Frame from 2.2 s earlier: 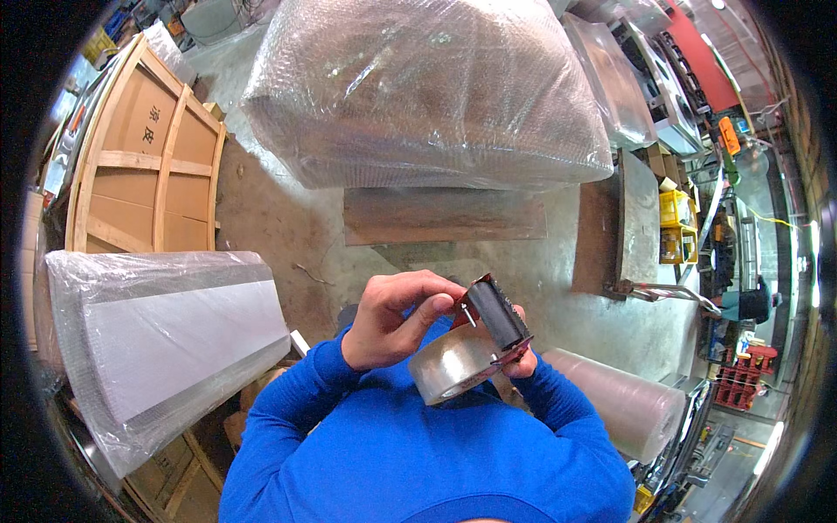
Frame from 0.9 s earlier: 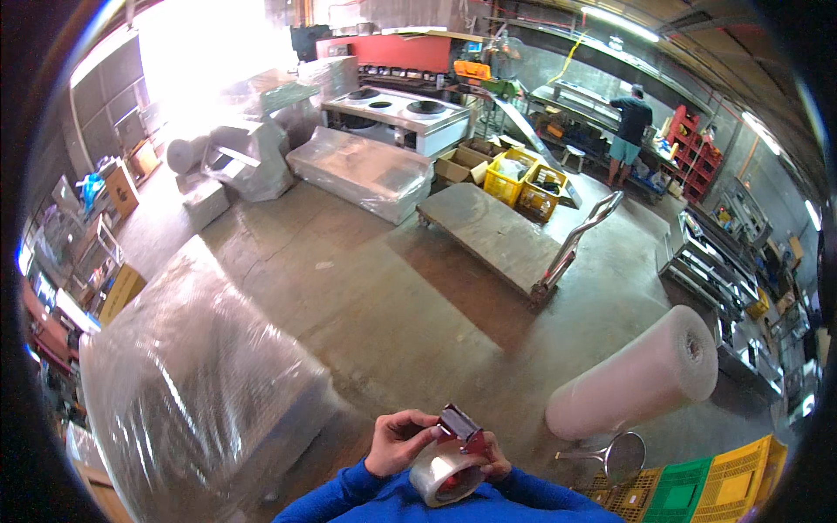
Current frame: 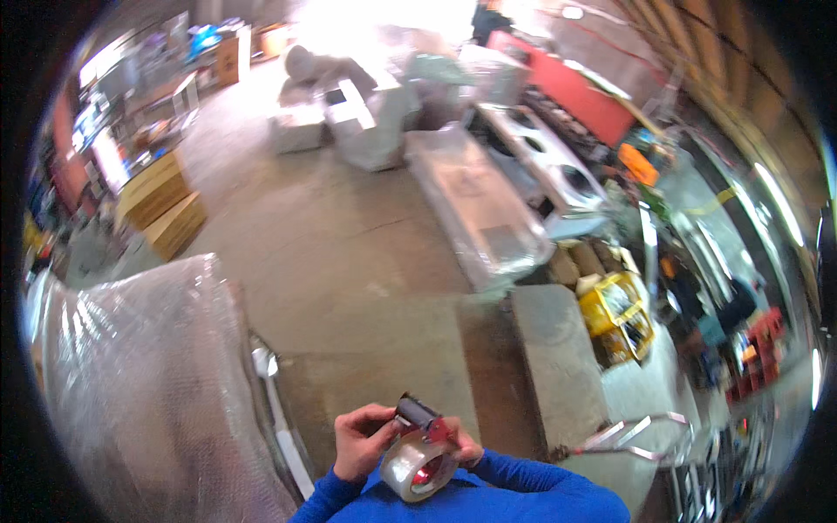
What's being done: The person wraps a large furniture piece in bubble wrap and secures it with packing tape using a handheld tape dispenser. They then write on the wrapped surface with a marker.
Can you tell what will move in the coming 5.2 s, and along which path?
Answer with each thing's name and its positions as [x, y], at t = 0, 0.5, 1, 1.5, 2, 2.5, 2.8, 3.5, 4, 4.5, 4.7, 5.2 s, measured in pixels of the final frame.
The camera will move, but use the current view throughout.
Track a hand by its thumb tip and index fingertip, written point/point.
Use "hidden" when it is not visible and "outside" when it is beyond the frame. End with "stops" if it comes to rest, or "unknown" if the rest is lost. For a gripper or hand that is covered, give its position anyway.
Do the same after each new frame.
red tape dispenser with clear tape roll: [420, 451] [361, 242] [256, 154] [240, 115] [215, 90] [193, 93] [186, 95] [185, 102] [182, 100] [231, 91] [240, 96] [260, 111]
large metal pedestal fan: hidden hidden hidden hidden [146, 66] [146, 66] [130, 87] [120, 109] [132, 83] stops
left hand: [398, 424]/[399, 412] [337, 209]/[341, 211] [240, 147]/[244, 153] [233, 114]/[236, 114] [208, 89]/[209, 89] [157, 87]/[144, 97] [117, 109]/[106, 124] [97, 141]/[93, 145] [166, 117]/[165, 121] [242, 88]/[237, 93] [251, 93]/[248, 98] [274, 105]/[271, 110]
right hand: [456, 462]/[414, 418] [397, 260]/[364, 244] [270, 136]/[252, 142] [248, 99]/[247, 99] [225, 88]/[216, 91] [200, 84]/[191, 95] [192, 87]/[184, 97] [189, 96]/[180, 106] [181, 93]/[173, 110] [223, 89]/[230, 102] [232, 94]/[242, 107] [248, 110]/[266, 126]

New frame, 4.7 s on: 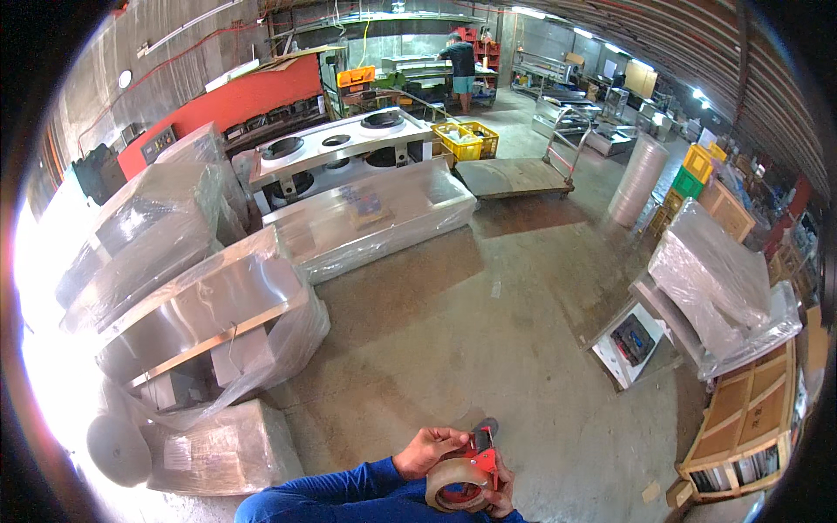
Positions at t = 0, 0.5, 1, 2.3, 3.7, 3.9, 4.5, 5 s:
red tape dispenser with clear tape roll: [466, 476] [561, 316] [591, 220] [647, 163] [719, 211] [729, 225] [746, 242] [747, 239]
left hand: [464, 437]/[473, 442] [555, 285]/[559, 288] [589, 204]/[589, 206] [649, 162]/[650, 163] [732, 212]/[730, 218] [743, 223]/[739, 227] [752, 249]/[747, 254] [751, 245]/[749, 248]
right hand: [486, 492]/[485, 450] [577, 330]/[561, 304] [599, 229]/[595, 221] [647, 163]/[653, 168] [716, 204]/[722, 222] [728, 217]/[732, 236] [743, 233]/[746, 235] [746, 231]/[742, 238]

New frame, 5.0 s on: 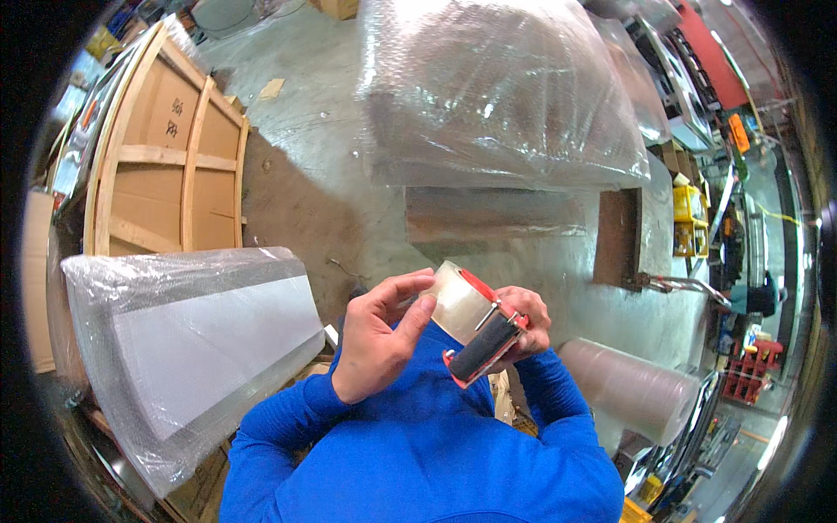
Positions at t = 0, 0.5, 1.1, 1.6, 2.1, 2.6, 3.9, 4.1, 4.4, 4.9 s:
red tape dispenser with clear tape roll: [473, 323] [485, 344] [485, 345] [483, 351] [473, 357] [469, 360] [493, 353] [499, 348] [493, 331] [474, 333]
left hand: [432, 303]/[433, 279] [458, 321]/[456, 300] [454, 307]/[450, 302] [441, 325]/[440, 306] [439, 321]/[433, 318] [430, 329]/[426, 321] [443, 334]/[435, 331] [440, 346]/[437, 341] [443, 349]/[443, 347] [434, 335]/[435, 334]
right hand: [511, 352]/[491, 311] [483, 399]/[508, 338] [489, 400]/[512, 338] [489, 406]/[506, 341] [480, 410]/[494, 351] [482, 414]/[490, 351] [530, 361]/[501, 323] [526, 344]/[489, 323] [517, 362]/[497, 308] [492, 372]/[501, 294]

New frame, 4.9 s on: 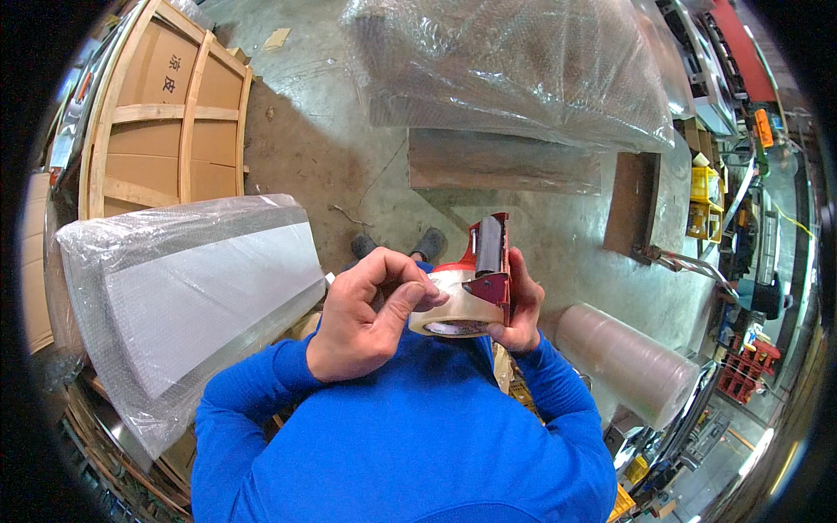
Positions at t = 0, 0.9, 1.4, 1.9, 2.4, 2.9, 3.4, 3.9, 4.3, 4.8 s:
red tape dispenser with clear tape roll: [468, 288] [456, 310] [485, 291] [486, 287] [466, 292] [442, 182] [418, 168] [393, 188] [421, 244] [427, 250]
left hand: [420, 286]/[422, 285] [409, 291]/[408, 289] [438, 308]/[435, 276] [448, 299]/[423, 248] [427, 250]/[402, 196] [469, 22]/[496, 13] [437, 81]/[480, 68] [388, 135]/[419, 128] [365, 163]/[370, 162] [405, 139]/[415, 143]
right hand: [487, 333]/[504, 246] [474, 347]/[484, 298] [492, 336]/[513, 272] [495, 336]/[494, 254] [483, 330]/[487, 275] [429, 219]/[465, 170] [399, 186]/[434, 157] [383, 177]/[400, 163] [405, 261]/[442, 239] [409, 272]/[447, 245]

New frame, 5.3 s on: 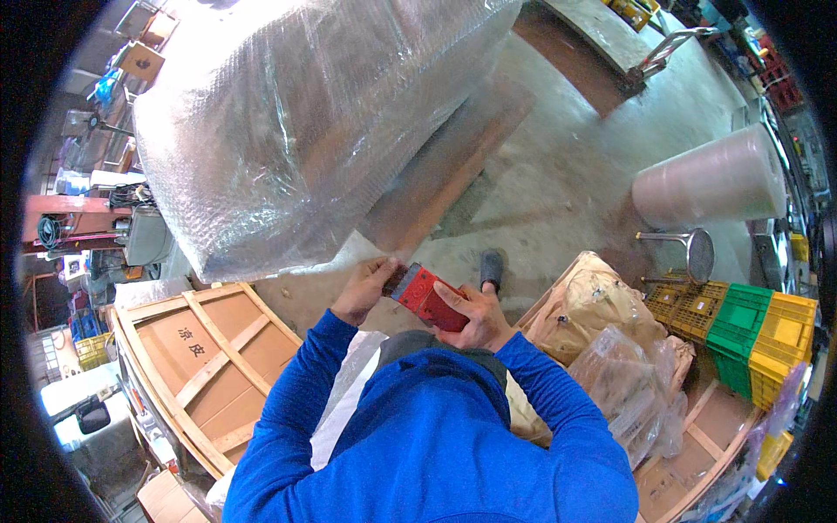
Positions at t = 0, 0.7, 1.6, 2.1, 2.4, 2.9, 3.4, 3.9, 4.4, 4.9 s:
red tape dispenser with clear tape roll: [429, 297] [407, 216] [475, 229] [479, 177] [471, 131] [449, 111] [344, 255] [316, 321] [332, 299] [314, 330]
left hand: [398, 262]/[407, 271] [326, 119]/[328, 83] [448, 175]/[447, 201] [476, 137]/[463, 140] [496, 24]/[491, 17] [480, 48]/[487, 47] [355, 187]/[364, 175] [279, 269]/[300, 256] [269, 270]/[293, 272] [309, 265]/[308, 257]
right hand: [442, 333]/[436, 282] [417, 248]/[414, 197] [463, 258]/[491, 213] [459, 209]/[499, 172] [475, 134]/[484, 123] [457, 116]/[452, 109] [344, 263]/[353, 234] [317, 329]/[316, 296] [305, 293]/[309, 282] [314, 341]/[323, 303]

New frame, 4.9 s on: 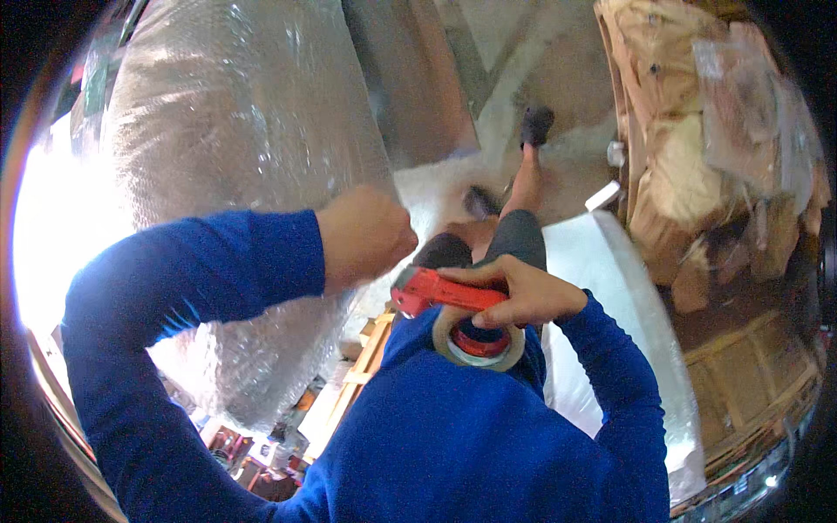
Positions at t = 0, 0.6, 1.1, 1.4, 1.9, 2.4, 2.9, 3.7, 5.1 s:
red tape dispenser with clear tape roll: [460, 314] [425, 322] [466, 163] [440, 45] outside outside [436, 336] [510, 204] [331, 12]
left hand: [382, 256]/[374, 249] [327, 310]/[327, 284] [425, 66]/[426, 109] [389, 5]/[389, 27] outside outside [342, 273]/[330, 251] [435, 179]/[420, 192] outside
right hand: [472, 326]/[441, 275] [408, 339]/[409, 307] [478, 239]/[504, 138] [460, 118]/[464, 8] outside outside [444, 347]/[417, 303] [501, 246]/[520, 177] outside/[325, 4]

